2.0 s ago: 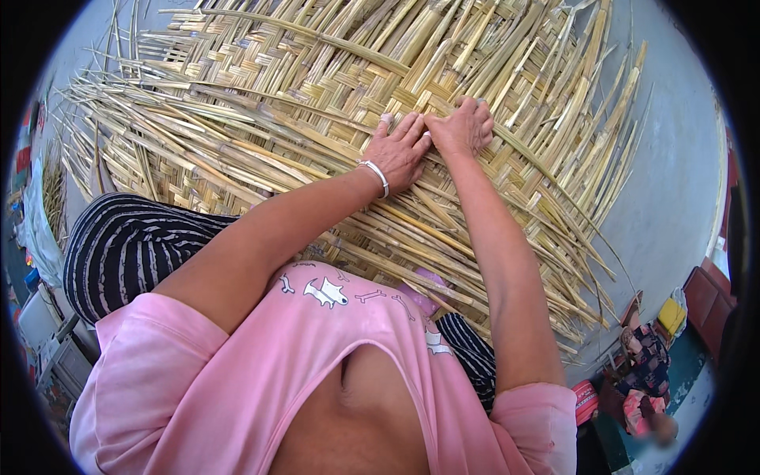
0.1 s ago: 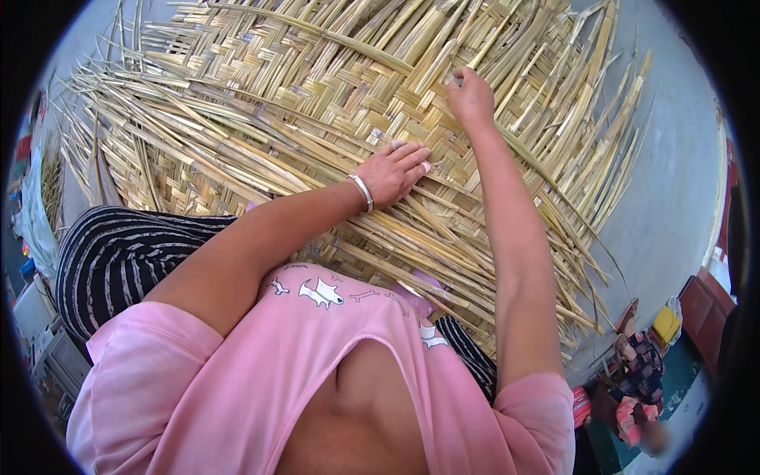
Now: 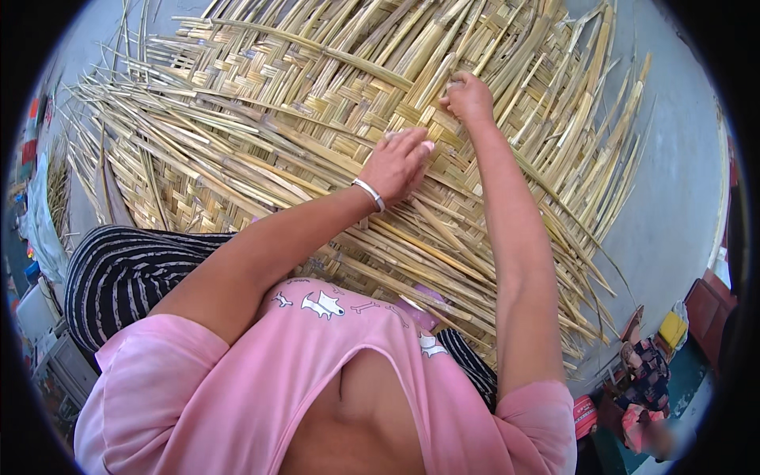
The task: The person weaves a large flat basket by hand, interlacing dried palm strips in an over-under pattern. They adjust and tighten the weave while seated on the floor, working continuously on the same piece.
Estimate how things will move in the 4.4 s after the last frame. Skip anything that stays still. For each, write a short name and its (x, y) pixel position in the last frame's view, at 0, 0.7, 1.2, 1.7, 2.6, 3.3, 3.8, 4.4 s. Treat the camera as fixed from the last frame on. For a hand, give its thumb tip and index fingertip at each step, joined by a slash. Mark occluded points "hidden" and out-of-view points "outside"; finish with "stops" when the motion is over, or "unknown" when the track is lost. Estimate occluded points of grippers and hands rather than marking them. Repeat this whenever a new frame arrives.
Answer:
pale flat palm strip: (477, 65) (469, 48) (465, 37) (472, 45) (465, 59) (468, 63) (463, 69) (459, 69)
left hand: (418, 163)/(427, 141) (444, 92)/(428, 75) (441, 91)/(430, 74) (452, 94)/(432, 81) (448, 92)/(433, 77) (446, 92)/(432, 77) (446, 92)/(439, 71) (421, 122)/(402, 103)
right hand: (449, 87)/(450, 79) (455, 77)/(452, 72) (459, 64)/(453, 58) (459, 68)/(452, 65) (456, 72)/(451, 70) (453, 87)/(442, 90) (444, 98)/(441, 98) (437, 90)/(439, 93)

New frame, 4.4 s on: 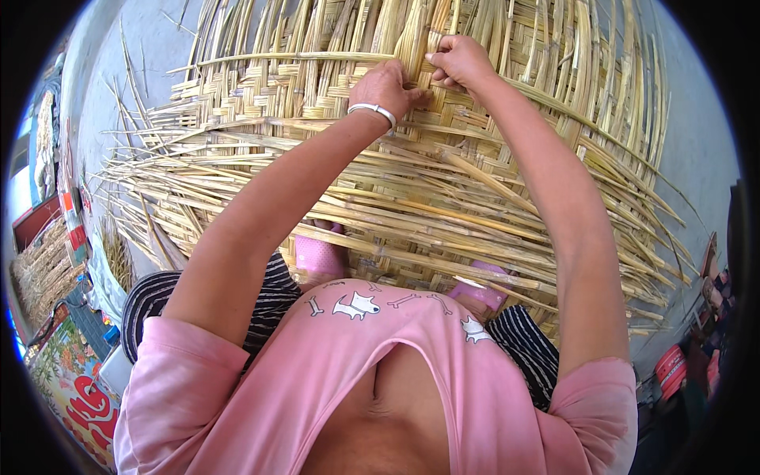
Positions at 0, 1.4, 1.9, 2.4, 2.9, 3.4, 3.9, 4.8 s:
right hand: (425, 55)/(430, 58) (430, 52)/(435, 60) (428, 52)/(434, 60) (431, 53)/(438, 61) (449, 59)/(445, 56) (449, 58)/(449, 55) (445, 57)/(445, 51) (441, 61)/(447, 55)

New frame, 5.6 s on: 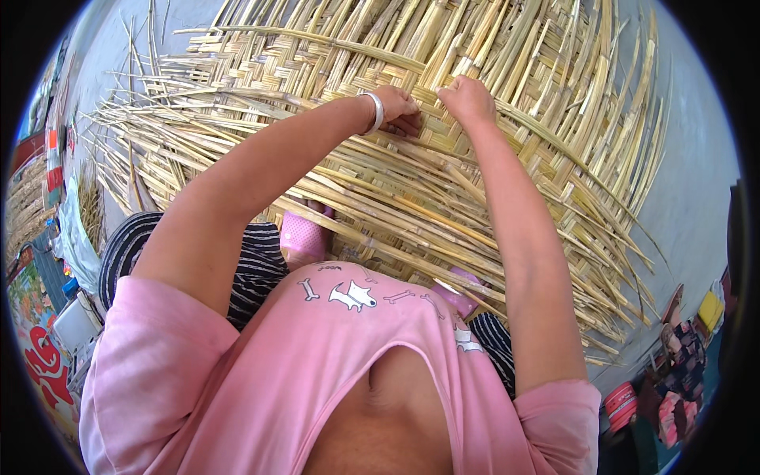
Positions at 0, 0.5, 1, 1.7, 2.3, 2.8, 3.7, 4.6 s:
pale flat palm strip: (471, 57) (473, 56) (471, 54) (463, 44) (471, 50) (463, 55) (464, 57) (469, 61)
left hand: (421, 107)/(419, 115) (430, 120)/(426, 113) (426, 117)/(427, 114) (441, 65)/(442, 55) (460, 61)/(447, 50) (450, 57)/(441, 46) (448, 60)/(445, 56) (461, 55)/(453, 47)
right hand: (440, 95)/(452, 97) (441, 96)/(452, 94) (438, 96)/(452, 95) (445, 97)/(459, 92) (442, 97)/(455, 92) (441, 97)/(455, 88) (438, 96)/(451, 88) (426, 132)/(442, 137)

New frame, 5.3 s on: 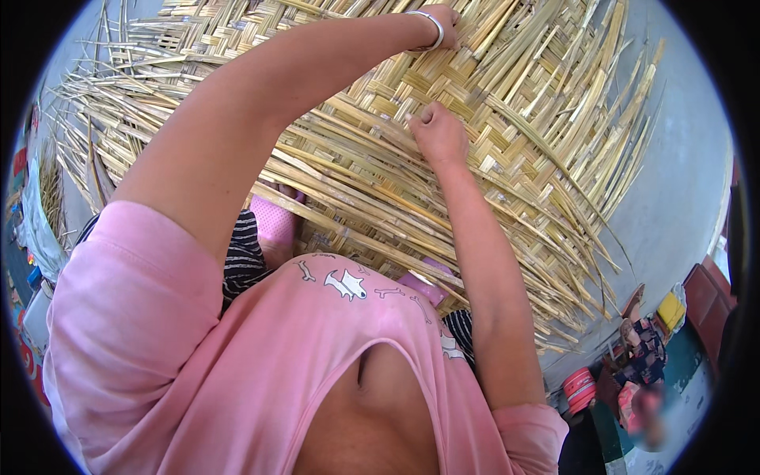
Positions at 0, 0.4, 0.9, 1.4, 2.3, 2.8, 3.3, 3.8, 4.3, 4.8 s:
long curved palm strip: (303, 7) (303, 7) (348, 21) (302, 14) outside outside outside outside outside outside
pale flat palm strip: (469, 50) (471, 30) (471, 30) hidden hidden hidden hidden hidden hidden hidden
left hand: (459, 44)/(452, 33) (399, 4)/outside (379, 31)/(356, 20) (332, 15)/(306, 10) (417, 1)/outside outside/(420, 2) outside outside outside outside
right hand: (411, 116)/(424, 120) (471, 105)/(480, 82) (474, 110)/(466, 78) (409, 49)/(413, 37) (416, 36)/(427, 52) (420, 35)/(431, 51) (412, 37)/(425, 34) (409, 38)/(420, 26) (408, 38)/(416, 27) (408, 39)/(412, 30)

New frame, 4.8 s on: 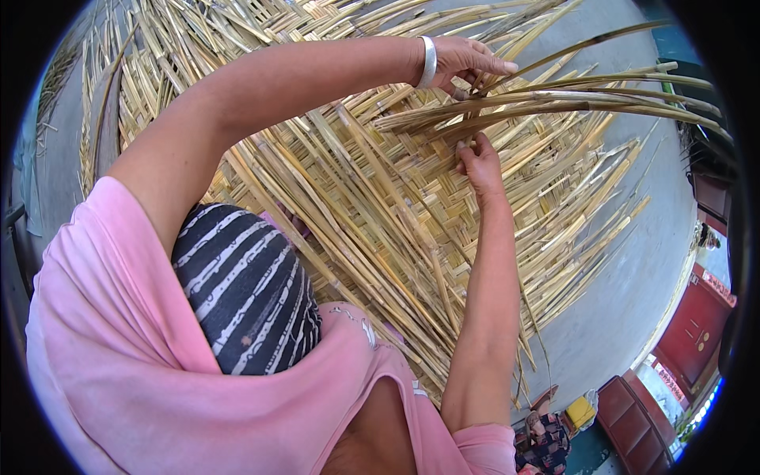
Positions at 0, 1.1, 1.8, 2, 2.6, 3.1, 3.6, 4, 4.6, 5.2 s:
long curved palm strip: (564, 107) (506, 83) (506, 83) (506, 83) (506, 83) (506, 83) (506, 83) hidden hidden hidden
bunch of palm strips: (522, 99) (468, 69) (468, 69) (468, 69) hidden hidden hidden hidden hidden hidden
broad yellow palm strip: (522, 42) (390, 42) (385, 35) (400, 29) (477, 24) (485, 30) (493, 38) (497, 44) (449, 16) (449, 16)
tan palm strip: hidden hidden hidden hidden hidden hidden hidden outside (361, 12) outside
left hand: (512, 71)/(500, 77) (413, 67)/(404, 72) (388, 35)/(388, 36) (401, 27)/(406, 30) (429, 73)/(428, 64) (433, 69)/(432, 63) (429, 67)/(429, 56) (446, 57)/(442, 51) (385, 35)/(388, 30) outside
right hand: (458, 143)/(462, 135) (455, 145)/(468, 137) (416, 82)/(424, 76) (411, 79)/(419, 84) (429, 83)/(433, 97) (432, 83)/(434, 100) (433, 86)/(433, 101) (417, 83)/(424, 91) (412, 87)/(420, 89) (378, 50)/(390, 42)

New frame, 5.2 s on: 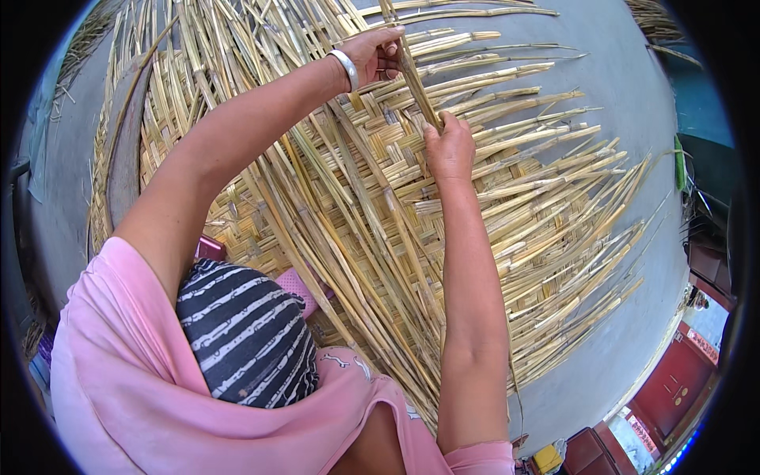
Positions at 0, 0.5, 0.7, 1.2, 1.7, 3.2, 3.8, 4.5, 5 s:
tan palm strip: (410, 69) (407, 69) (405, 65) (507, 88) (508, 105) (497, 82) stops
short yellow palm strip: hidden hidden hidden hidden hidden (400, 63) (390, 45) (453, 41) (464, 46)
left hand: (400, 30)/(388, 49) (402, 29)/(403, 47) (414, 39)/(409, 50) (471, 106)/(448, 99) (453, 107)/(459, 91) (405, 60)/(409, 52) (378, 28)/(383, 23) (421, 53)/(429, 40) (416, 66)/(404, 53)
right hand: (429, 124)/(441, 117) (426, 124)/(437, 124) (426, 124)/(435, 126) (448, 122)/(448, 135) (448, 123)/(447, 133) (438, 134)/(446, 122) (423, 87)/(429, 80) (416, 68)/(419, 75) (416, 74)/(421, 74)

